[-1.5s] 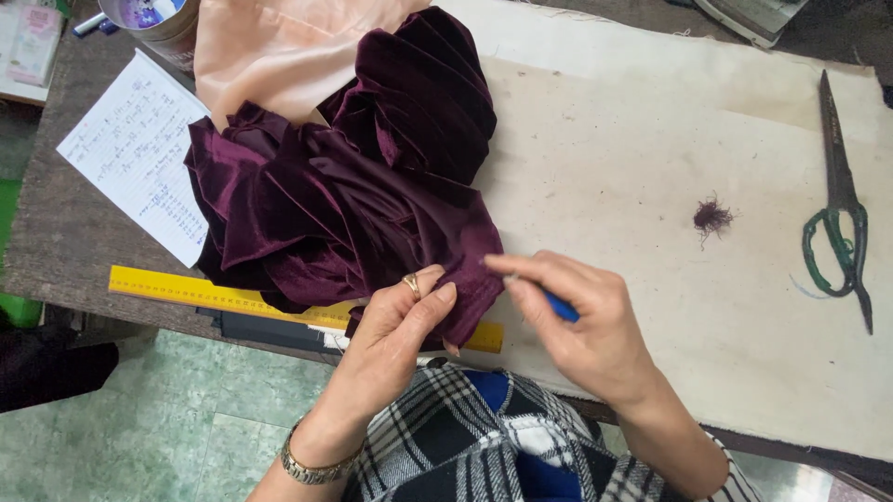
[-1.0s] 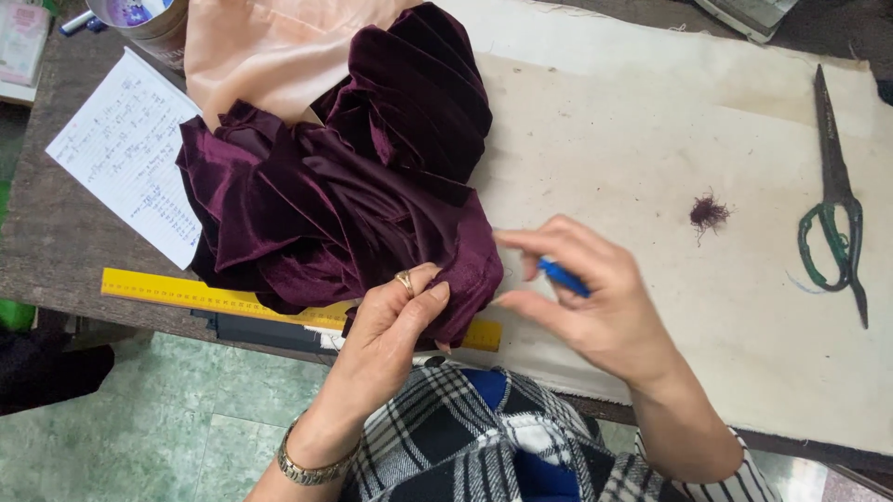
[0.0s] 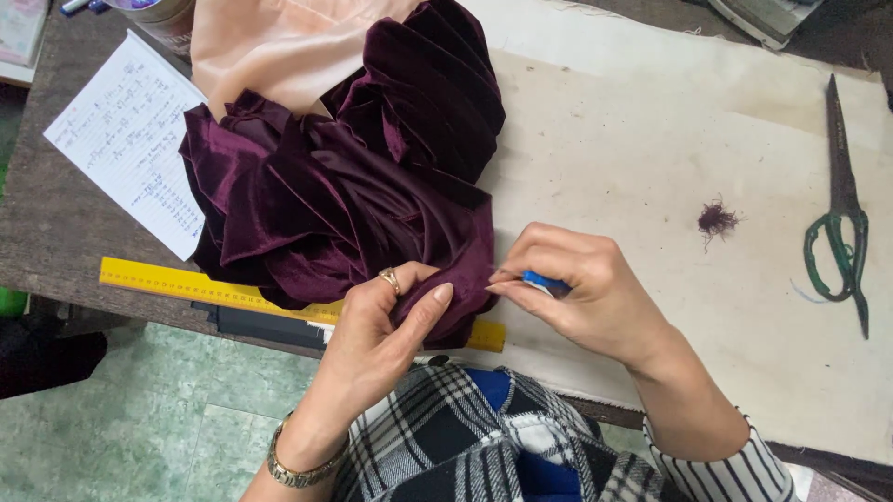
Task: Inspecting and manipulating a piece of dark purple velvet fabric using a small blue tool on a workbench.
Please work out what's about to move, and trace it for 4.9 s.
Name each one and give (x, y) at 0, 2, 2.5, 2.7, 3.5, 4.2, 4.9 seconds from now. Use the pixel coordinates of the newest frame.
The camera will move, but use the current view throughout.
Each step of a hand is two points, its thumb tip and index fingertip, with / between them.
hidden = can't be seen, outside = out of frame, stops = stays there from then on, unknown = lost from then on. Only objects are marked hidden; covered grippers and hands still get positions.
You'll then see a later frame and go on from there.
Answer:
dark purple velvet garment: (356, 188) (431, 168) (418, 164) (421, 165) (435, 159) (428, 169) (421, 167)
small blue seam ripper: (543, 283) (664, 171) (647, 227) (658, 223) (676, 271) (611, 254) (563, 258)
left hand: (447, 289)/(458, 294) (422, 74)/(418, 57) (471, 222)/(485, 241) (480, 231)/(495, 250) (503, 234)/(503, 259) (489, 241)/(476, 252) (504, 249)/(483, 250)
right hand: (489, 290)/(492, 282) (617, 189)/(629, 181) (589, 216)/(599, 211) (600, 213)/(607, 207) (636, 261)/(628, 262) (553, 258)/(549, 264) (511, 263)/(507, 246)

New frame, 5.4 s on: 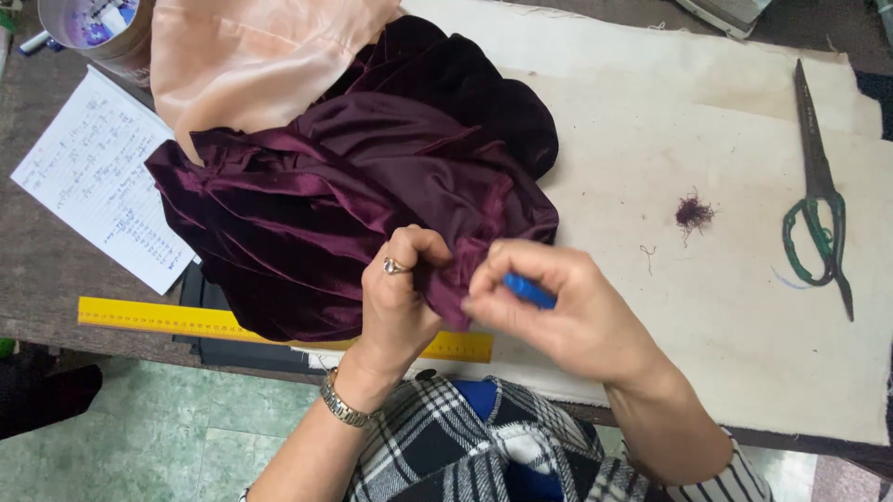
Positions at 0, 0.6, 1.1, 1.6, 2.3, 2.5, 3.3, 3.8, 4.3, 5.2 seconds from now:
small blue seam ripper: (526, 289) (526, 277) (526, 270) (562, 288) (525, 301) (525, 301) (551, 275) (551, 273) (608, 268) (570, 305)
left hand: (478, 279)/(438, 260) (442, 260)/(438, 277) (428, 258)/(448, 260) (417, 263)/(447, 267) (421, 271)/(433, 282) (422, 272)/(434, 282) (425, 275)/(434, 282) (420, 278)/(441, 265) (359, 235)/(366, 240) (400, 286)/(426, 256)
right hand: (474, 305)/(470, 300) (517, 227)/(497, 252) (485, 271)/(480, 269) (518, 262)/(496, 228) (488, 289)/(466, 253) (488, 289)/(465, 255) (484, 292)/(489, 234) (498, 267)/(510, 264) (589, 256)/(587, 253) (515, 294)/(544, 255)

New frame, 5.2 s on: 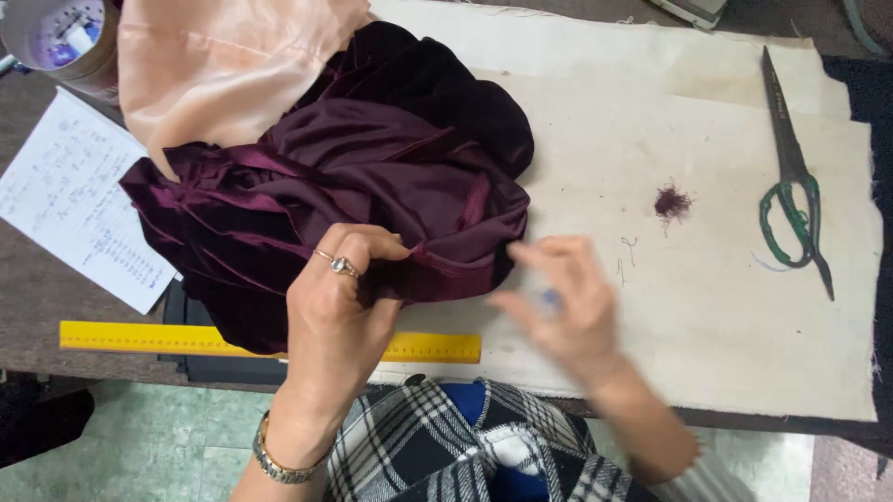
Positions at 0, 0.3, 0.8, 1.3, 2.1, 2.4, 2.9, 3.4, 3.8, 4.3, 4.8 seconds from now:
small blue seam ripper: (550, 298) (519, 287) (534, 311) (519, 316) (512, 323) (532, 313) (529, 317) (537, 287) (563, 257) (498, 301) (474, 311)
left hand: (377, 290)/(399, 258) (389, 301)/(419, 251) (420, 263)/(410, 320) (422, 264)/(413, 321) (423, 263)/(411, 319) (420, 262)/(395, 318) (420, 263)/(406, 325) (423, 267)/(399, 322) (414, 267)/(386, 320) (421, 271)/(410, 314) (424, 270)/(436, 290)
right hand: (496, 291)/(522, 251) (491, 284)/(472, 266) (491, 297)/(467, 263) (475, 300)/(456, 273) (469, 309)/(452, 274) (481, 293)/(461, 272) (483, 298)/(462, 271) (486, 286)/(487, 250) (512, 248)/(514, 252) (449, 303)/(449, 290) (451, 298)/(447, 297)

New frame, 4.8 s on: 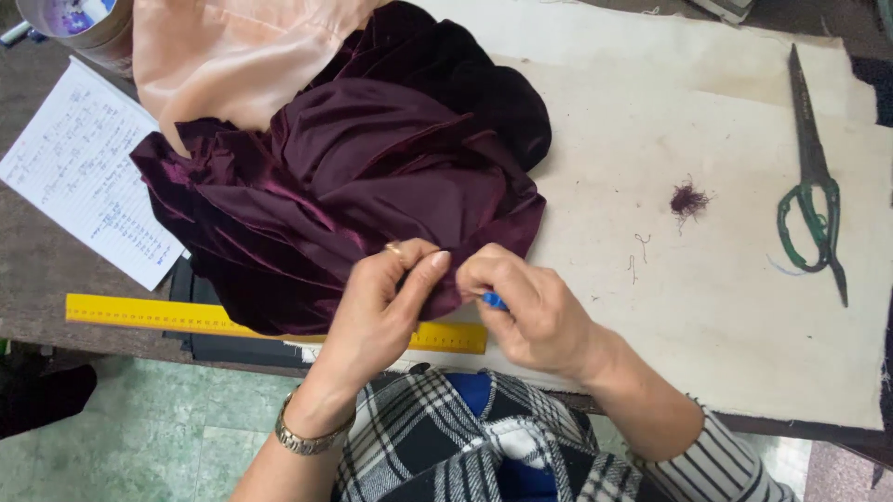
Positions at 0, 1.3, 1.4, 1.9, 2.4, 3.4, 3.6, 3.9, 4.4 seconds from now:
small blue seam ripper: (493, 300) (579, 248) (624, 246) (633, 300) (578, 258) (523, 273) (516, 268) (535, 292) (492, 283)
left hand: (443, 256)/(454, 277) (425, 255)/(427, 259) (425, 255)/(427, 257) (421, 261)/(417, 266) (420, 270)/(420, 256) (425, 257)/(435, 294) (428, 254)/(432, 292) (423, 255)/(422, 294) (429, 256)/(437, 298)
right hand: (469, 285)/(465, 284) (554, 246)/(550, 239) (603, 242)/(599, 236) (637, 303)/(626, 273) (539, 256)/(523, 219) (472, 268)/(459, 248) (467, 268)/(451, 237) (486, 270)/(471, 256) (457, 268)/(455, 273)

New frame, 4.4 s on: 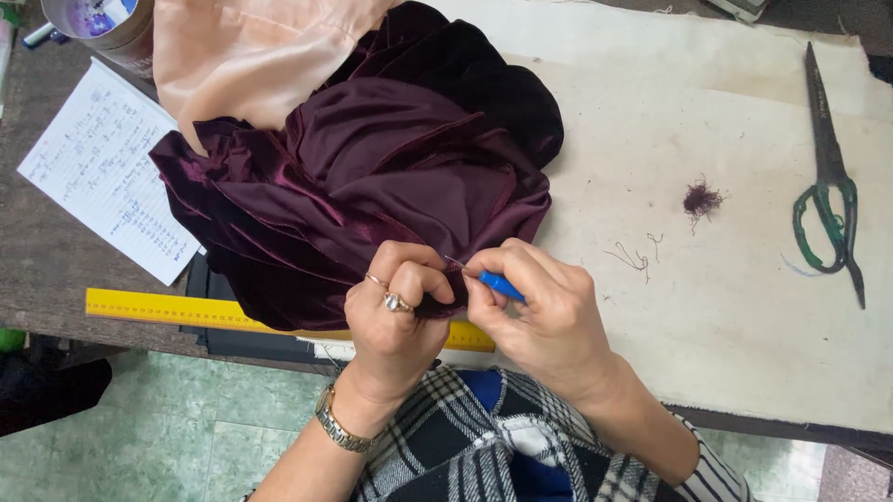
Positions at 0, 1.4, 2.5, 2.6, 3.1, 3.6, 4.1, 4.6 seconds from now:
small blue seam ripper: (500, 286) (507, 284) (547, 266) (521, 277) (529, 305) (559, 276) (485, 288) (589, 226)
left hand: (437, 258)/(444, 300) (440, 260)/(441, 302) (435, 268)/(440, 299) (425, 280)/(443, 295) (420, 280)/(432, 264) (422, 273)/(418, 251) (445, 273)/(427, 276) (441, 276)/(430, 266)
right hand: (465, 271)/(463, 276) (473, 271)/(468, 273) (498, 262)/(496, 250) (477, 285)/(467, 255) (479, 323)/(484, 326) (524, 281)/(523, 267) (449, 277)/(441, 273) (558, 226)/(549, 237)

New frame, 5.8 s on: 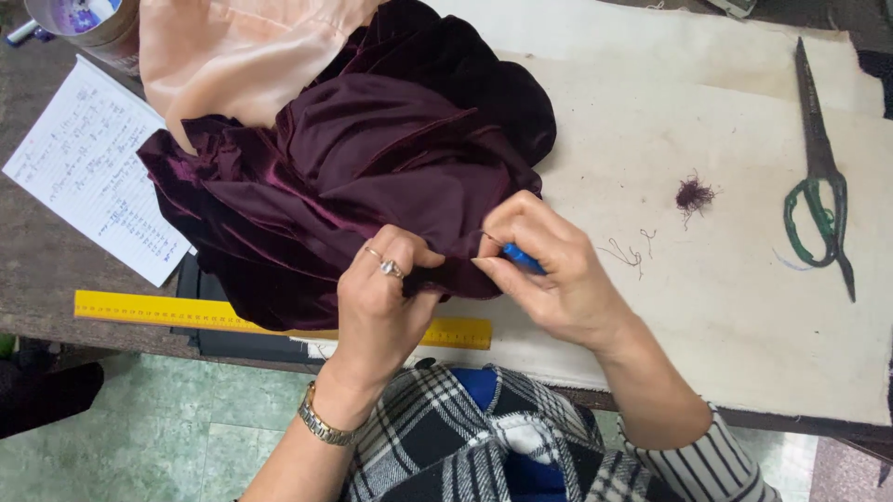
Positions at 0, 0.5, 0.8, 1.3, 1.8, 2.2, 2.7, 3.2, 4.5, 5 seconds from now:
small blue seam ripper: (520, 257) (636, 249) (626, 320) (531, 282) (531, 294) (531, 305) (538, 301) (528, 283) (625, 281) (625, 244)
left hand: (424, 281)/(430, 265) (377, 230)/(388, 240) (413, 253)/(418, 253) (402, 285)/(438, 235) (433, 251)/(410, 303) (435, 256)/(421, 302) (436, 261)/(419, 303) (440, 264)/(420, 305) (407, 253)/(405, 268) (387, 261)/(403, 249)
right hand: (477, 256)/(485, 259) (618, 246)/(616, 241) (625, 317)/(621, 282) (487, 286)/(498, 233) (538, 252)/(512, 217) (487, 290)/(471, 255) (491, 279)/(474, 254) (469, 289)/(470, 248) (616, 271)/(615, 261) (583, 239)/(594, 253)

